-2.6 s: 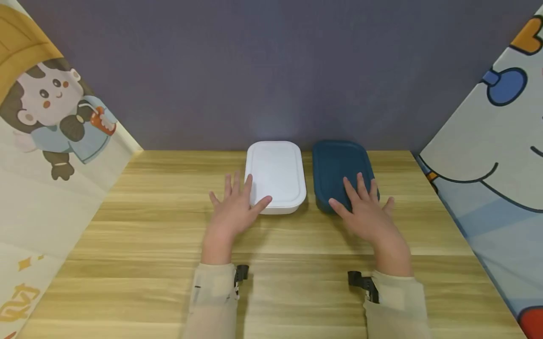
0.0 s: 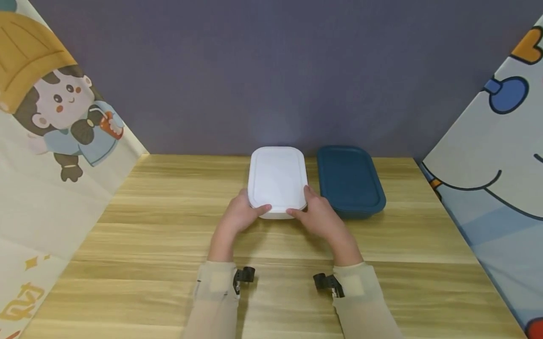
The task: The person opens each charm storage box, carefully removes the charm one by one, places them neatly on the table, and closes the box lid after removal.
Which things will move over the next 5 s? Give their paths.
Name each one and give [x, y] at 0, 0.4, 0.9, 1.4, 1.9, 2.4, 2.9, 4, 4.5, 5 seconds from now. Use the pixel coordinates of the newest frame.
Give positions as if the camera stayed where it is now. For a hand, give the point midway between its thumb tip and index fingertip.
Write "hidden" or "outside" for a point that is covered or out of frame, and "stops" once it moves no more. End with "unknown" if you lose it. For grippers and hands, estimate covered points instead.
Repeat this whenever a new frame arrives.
white plastic lid: [278, 179] [279, 178] [279, 172] [285, 155] [296, 156] [289, 182] [256, 188] [194, 246] stops
left hand: [262, 199] [264, 198] [265, 191] [259, 181] [255, 172] [245, 168] [220, 177] [171, 245] stops

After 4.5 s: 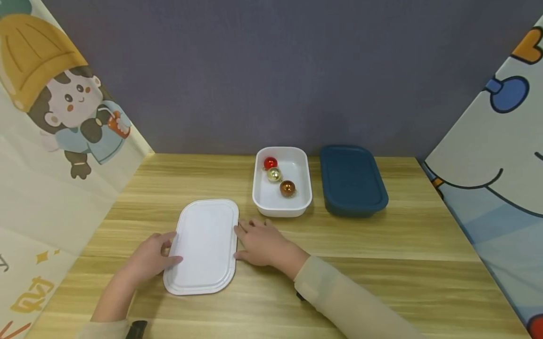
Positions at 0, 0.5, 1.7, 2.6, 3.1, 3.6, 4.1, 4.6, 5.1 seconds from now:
white plastic lid: [203, 246] [202, 242] [172, 209] [169, 201] [172, 198] [166, 201] stops
right hand: [235, 242] [232, 240] [195, 208] [198, 208] [213, 221] [231, 245] [289, 211] [353, 184] [372, 177]

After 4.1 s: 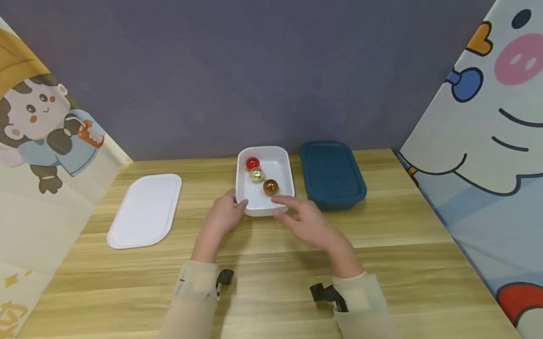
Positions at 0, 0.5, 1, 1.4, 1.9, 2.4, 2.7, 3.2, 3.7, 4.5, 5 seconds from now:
left hand: [243, 196] [250, 191] [292, 178] [317, 187] [320, 194] [321, 197] [321, 194] [317, 183] [315, 179] [313, 177] [314, 174]
right hand: [272, 209] [333, 178] [351, 171] [356, 178] [358, 180] [360, 182] [360, 178] [363, 169] [364, 170] [363, 168] [366, 166]

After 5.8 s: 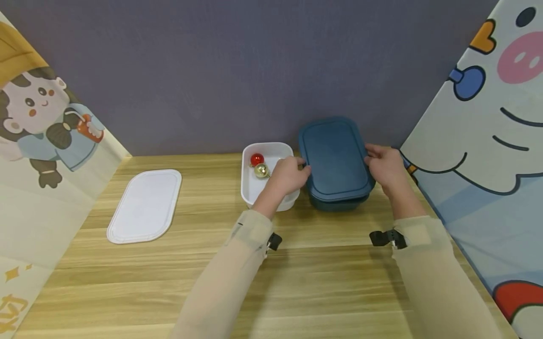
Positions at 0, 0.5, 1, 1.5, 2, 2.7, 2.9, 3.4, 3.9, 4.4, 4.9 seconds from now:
dark blue plastic lid: [335, 159] [330, 156] [318, 173] [309, 183] [308, 175] [299, 185] [298, 185] [292, 191] [270, 197] [249, 203] [223, 210]
left hand: [311, 162] [302, 156] [278, 167] [268, 175] [265, 183] [263, 185] [262, 184] [255, 184] [234, 190] [211, 199] [182, 212]
right hand: [371, 149] [367, 146] [355, 161] [351, 174] [348, 181] [343, 183] [342, 181] [333, 183] [309, 189] [286, 193] [261, 204]

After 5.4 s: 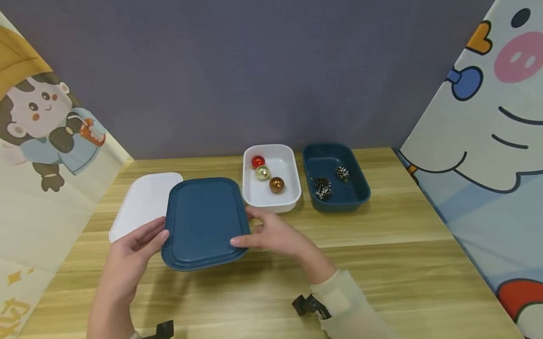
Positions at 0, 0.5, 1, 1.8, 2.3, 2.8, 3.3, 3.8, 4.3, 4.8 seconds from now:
dark blue plastic lid: [206, 223] [208, 232] [217, 236] [217, 238] [216, 226] [213, 212] [212, 206] stops
left hand: [164, 226] [171, 232] [190, 247] [197, 266] [195, 255] [194, 237] [192, 230] stops
right hand: [239, 225] [239, 240] [242, 249] [243, 260] [240, 254] [235, 238] [234, 226] stops

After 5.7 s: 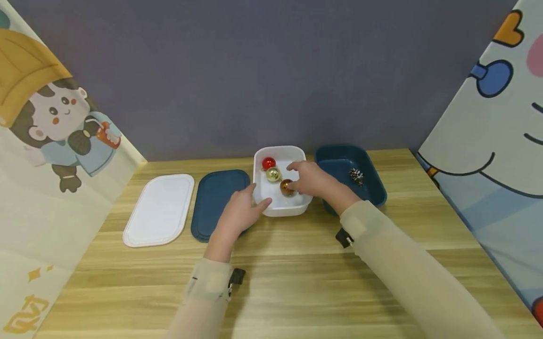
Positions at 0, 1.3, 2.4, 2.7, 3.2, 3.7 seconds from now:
bronze ball ornament: [287, 187] [285, 190] [277, 179] [286, 190] [289, 216] [280, 233]
right hand: [290, 179] [285, 188] [279, 178] [289, 190] [293, 216] [284, 232]

